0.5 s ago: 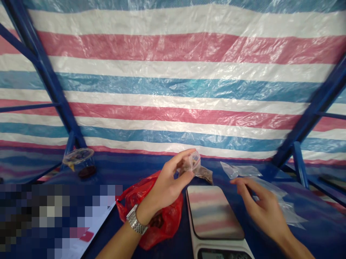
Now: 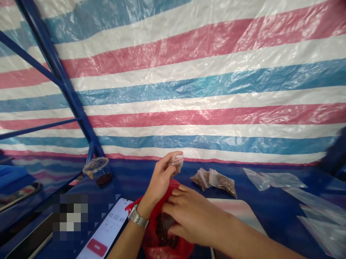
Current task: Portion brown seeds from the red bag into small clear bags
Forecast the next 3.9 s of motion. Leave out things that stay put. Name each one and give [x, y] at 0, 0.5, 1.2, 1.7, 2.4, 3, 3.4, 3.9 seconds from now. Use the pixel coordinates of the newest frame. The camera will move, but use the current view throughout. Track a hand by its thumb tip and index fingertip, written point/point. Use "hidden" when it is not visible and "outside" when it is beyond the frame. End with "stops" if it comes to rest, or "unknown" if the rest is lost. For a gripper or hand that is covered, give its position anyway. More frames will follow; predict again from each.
small clear zip bag of seeds: [176, 163] [178, 166] [173, 174] [172, 166] [188, 174] [170, 164] [203, 184] [224, 196]
small clear scoop cup: [168, 222] [176, 206] [184, 189] [189, 176] [192, 167] [182, 195] stops
red plastic bag of seeds: [165, 227] [165, 227] [179, 204] [173, 193] stops
left hand: [178, 167]/[183, 155] [177, 170]/[184, 155] [171, 187]/[182, 165] [181, 170]/[180, 157] [200, 177]/[195, 164] [181, 160]/[173, 146] [211, 191]/[201, 161] [234, 215]/[216, 165]

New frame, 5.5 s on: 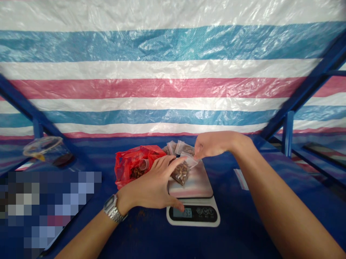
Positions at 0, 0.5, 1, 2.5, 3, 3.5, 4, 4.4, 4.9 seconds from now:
small clear zip bag of seeds: [183, 169] [182, 170] [182, 170] [172, 157] [169, 155] [172, 155] [172, 154] [169, 152] [173, 155]
left hand: [185, 212]/[188, 157] [171, 158]/[173, 164] [161, 151]/[167, 145] [168, 145]/[168, 147] [164, 144]/[166, 147] [166, 147]/[167, 149] [165, 146]/[167, 147] [162, 145]/[163, 146] [167, 150]/[166, 152]
right hand: [199, 159]/[207, 159] [197, 158]/[209, 157] [194, 158]/[208, 158] [177, 143]/[166, 137] [179, 142]/[164, 132] [176, 141]/[160, 128] [170, 143]/[156, 131] [168, 143]/[153, 130] [173, 149]/[157, 143]

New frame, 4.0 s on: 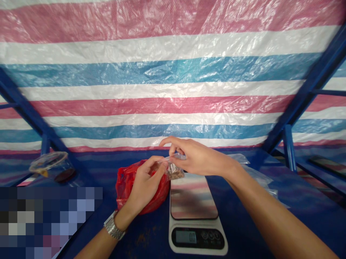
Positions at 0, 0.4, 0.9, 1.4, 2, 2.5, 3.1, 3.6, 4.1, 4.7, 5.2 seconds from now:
small clear zip bag of seeds: [174, 169] [171, 167] [175, 171] [172, 172] [187, 162] [198, 163] stops
small clear zip bag: hidden hidden hidden hidden hidden [217, 162] [217, 159] [214, 159] [166, 159] [166, 154] [163, 153]
right hand: [172, 159]/[158, 147] [170, 159]/[155, 146] [174, 164]/[160, 159] [169, 162]/[153, 152] [188, 150]/[173, 143] [203, 153]/[193, 146] [217, 154]/[210, 151] [215, 154]/[210, 150] [176, 150]/[167, 141] [177, 147]/[164, 135] [174, 149]/[164, 128]

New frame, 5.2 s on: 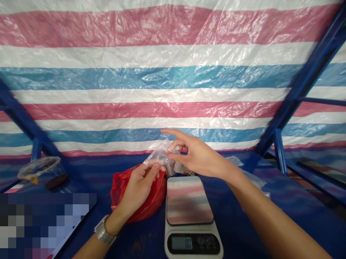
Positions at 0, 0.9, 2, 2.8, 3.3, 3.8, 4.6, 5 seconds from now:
small clear zip bag: [159, 158] [124, 153] [116, 149] [134, 158] hidden hidden [115, 148] [128, 154]
small clear scoop cup: hidden [134, 188] [143, 185] [149, 183] [153, 182] [148, 190] [145, 175] [158, 144]
red plastic bag of seeds: [138, 193] [138, 193] [138, 189] [144, 189] hidden hidden [133, 198] [133, 198]
left hand: [160, 163]/[164, 167] [133, 155]/[135, 158] [131, 165]/[127, 155] [136, 167]/[136, 163] unknown
right hand: [170, 153]/[160, 133] [143, 190]/[143, 195] [152, 180]/[150, 182] [158, 176]/[156, 175] [152, 183]/[153, 180] [152, 191]/[146, 191] [144, 173]/[144, 174] [157, 142]/[156, 142]

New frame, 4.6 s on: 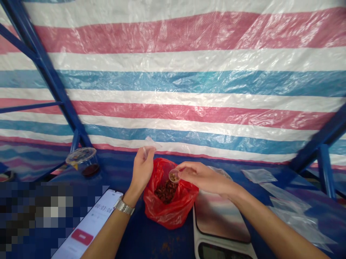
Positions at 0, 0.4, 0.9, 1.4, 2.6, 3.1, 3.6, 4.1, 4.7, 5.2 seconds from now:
small clear zip bag: [149, 146] [164, 154] [176, 164] [179, 164] [174, 167] [164, 158] [153, 158] [156, 198] [151, 187] [154, 186]
small clear scoop cup: [175, 176] [193, 147] [187, 158] [187, 157] [183, 165] [186, 153] [175, 193] [171, 195] [172, 186] [172, 190]
red plastic bag of seeds: [169, 195] [169, 195] [169, 195] [169, 195] [169, 195] [169, 195] [169, 195] [172, 196] [178, 192] [177, 192]
left hand: [154, 150]/[156, 151] [171, 156]/[170, 158] [175, 167]/[178, 160] [185, 167]/[182, 162] [185, 172]/[187, 159] [174, 155]/[173, 155] [164, 151]/[161, 154] [160, 201]/[155, 197] [159, 194]/[154, 183] [162, 192]/[159, 181]
right hand: [176, 174]/[173, 174] [195, 145]/[189, 145] [188, 155]/[186, 159] [184, 162]/[182, 153] [189, 166]/[178, 162] [188, 157]/[183, 148] [179, 195]/[172, 193] [180, 196]/[173, 196] [183, 186]/[174, 184] [173, 194]/[169, 190]

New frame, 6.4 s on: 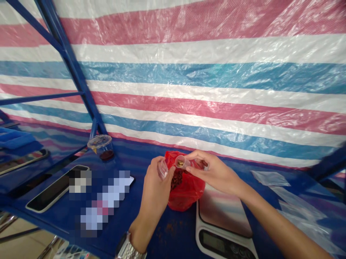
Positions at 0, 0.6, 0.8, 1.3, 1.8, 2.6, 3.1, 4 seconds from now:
small clear zip bag: [163, 169] [176, 177] [173, 177] [163, 182] [165, 181] [167, 181] [169, 180] hidden
small clear scoop cup: [181, 163] [180, 171] [178, 169] [181, 174] [179, 180] [176, 172] [178, 166] [182, 171]
left hand: [171, 166]/[165, 160] [185, 178]/[180, 167] [184, 174]/[178, 167] [166, 181]/[160, 178] unknown
right hand: [187, 168]/[183, 163] [189, 171]/[178, 171] [188, 171]/[177, 170] [189, 174]/[181, 174] [186, 182]/[179, 181] [185, 172]/[176, 171] [185, 168]/[176, 166] [189, 174]/[181, 172]

